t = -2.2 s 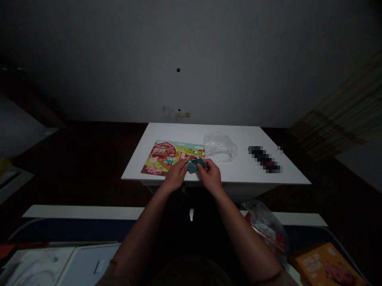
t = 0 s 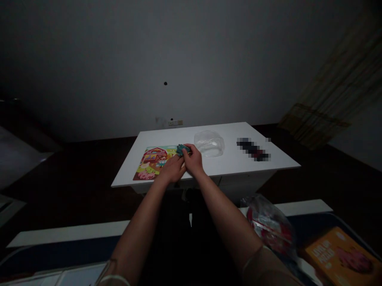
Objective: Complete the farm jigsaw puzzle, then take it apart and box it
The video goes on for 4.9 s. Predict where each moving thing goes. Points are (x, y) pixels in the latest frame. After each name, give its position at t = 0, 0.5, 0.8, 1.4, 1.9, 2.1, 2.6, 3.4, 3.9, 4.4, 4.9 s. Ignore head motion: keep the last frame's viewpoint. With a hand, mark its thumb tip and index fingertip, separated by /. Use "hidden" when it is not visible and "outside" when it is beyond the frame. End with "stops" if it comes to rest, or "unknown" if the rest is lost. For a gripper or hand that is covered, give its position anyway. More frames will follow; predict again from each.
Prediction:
stack of teal-backed puzzle pieces: (183, 149) (190, 146) (190, 147) (193, 155) (192, 155) (194, 154) (188, 159) (186, 157) (180, 159) (186, 154) (184, 160)
left hand: (187, 165)/(188, 161) (187, 168)/(185, 159) (190, 176)/(186, 164) (190, 178)/(186, 163) (186, 179)/(187, 170) (183, 171)/(186, 166) (180, 160)/(183, 160) (166, 169)/(169, 169) unknown
right hand: (185, 149)/(184, 146) (193, 147)/(193, 143) (193, 147)/(193, 142) (195, 153)/(193, 150) (195, 154)/(193, 151) (197, 152)/(195, 150) (188, 161)/(186, 157) (190, 158)/(189, 154) (181, 160)/(182, 155) (188, 156)/(190, 151) (187, 160)/(185, 153)

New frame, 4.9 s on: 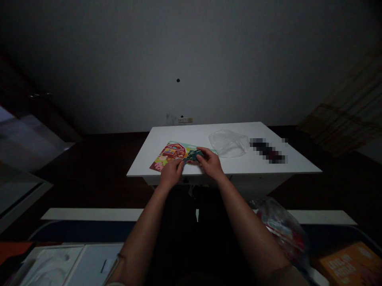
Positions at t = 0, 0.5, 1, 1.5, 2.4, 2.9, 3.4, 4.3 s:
stack of teal-backed puzzle pieces: (195, 156) (191, 157) (190, 157) (183, 164) (183, 156) (182, 158) (182, 159) (188, 152)
left hand: (184, 163)/(186, 162) (182, 159)/(186, 156) (161, 150)/(171, 152) (167, 150)/(176, 151) (170, 172)/(171, 169) (167, 164)/(169, 164) (167, 155)/(167, 160) (181, 156)/(178, 161)
right hand: (198, 156)/(197, 149) (195, 159)/(191, 153) (194, 159)/(192, 152) (186, 165)/(184, 158) (187, 155)/(187, 150) (186, 158)/(184, 152) (185, 159)/(183, 153) (190, 152)/(190, 147)

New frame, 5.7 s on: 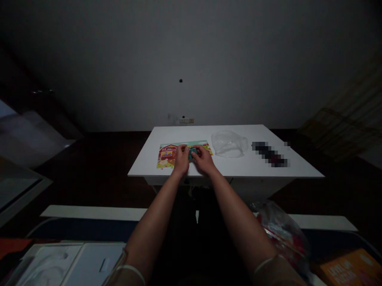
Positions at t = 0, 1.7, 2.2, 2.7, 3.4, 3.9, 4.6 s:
stack of teal-backed puzzle pieces: (193, 153) (188, 152) (186, 154) (222, 159) (225, 148) (225, 142) (225, 142)
right hand: (192, 154)/(192, 148) (196, 153)/(193, 144) (195, 154)/(191, 146) (226, 161)/(225, 150) (229, 144)/(228, 145) unknown

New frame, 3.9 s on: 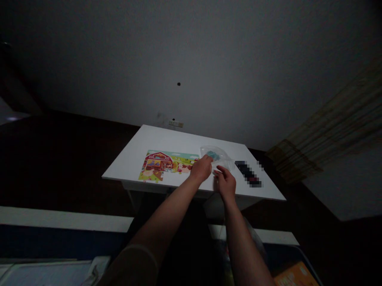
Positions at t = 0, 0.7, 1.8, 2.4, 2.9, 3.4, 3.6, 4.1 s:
farm jigsaw puzzle: (168, 165) (176, 164) (189, 166) stops
stack of teal-backed puzzle pieces: hidden hidden (160, 169) (153, 161) (161, 162) (165, 165) (165, 159) (166, 154)
left hand: (211, 164)/(214, 161) (157, 185)/(162, 173) (158, 165)/(157, 169) (149, 157)/(149, 159) (158, 161)/(160, 160) (164, 167)/(165, 162) (163, 159)/(162, 159) (161, 153)/(163, 155)

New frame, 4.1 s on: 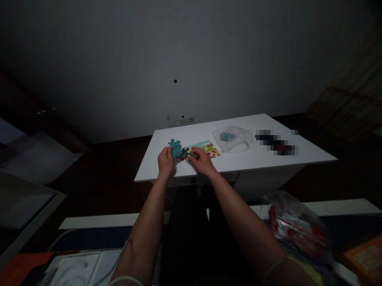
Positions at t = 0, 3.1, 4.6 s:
farm jigsaw puzzle: (195, 149) (189, 153) (184, 162)
stack of teal-backed puzzle pieces: (177, 149) hidden (235, 138)
left hand: (171, 148)/(175, 150) (203, 162)/(204, 151) (178, 178)/(179, 168)

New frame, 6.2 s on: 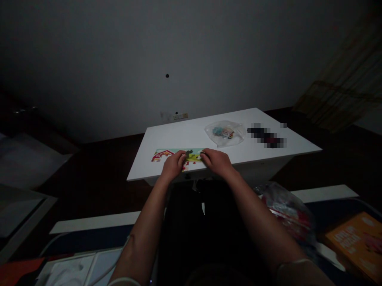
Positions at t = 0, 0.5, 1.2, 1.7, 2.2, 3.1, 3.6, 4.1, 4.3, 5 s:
farm jigsaw puzzle: (180, 155) (180, 155) (180, 155) (180, 155) (172, 155) (171, 150) (177, 146) stops
stack of teal-backed puzzle pieces: (202, 155) (196, 152) (200, 151) (193, 155) (191, 147) (180, 146) (182, 152) (185, 151) (185, 152) (182, 152)
right hand: (203, 155)/(201, 156) (196, 158)/(196, 148) (202, 155)/(200, 152) (194, 158)/(193, 153) (194, 146)/(192, 146) (183, 148)/(180, 145) (185, 152)/(184, 150) stops

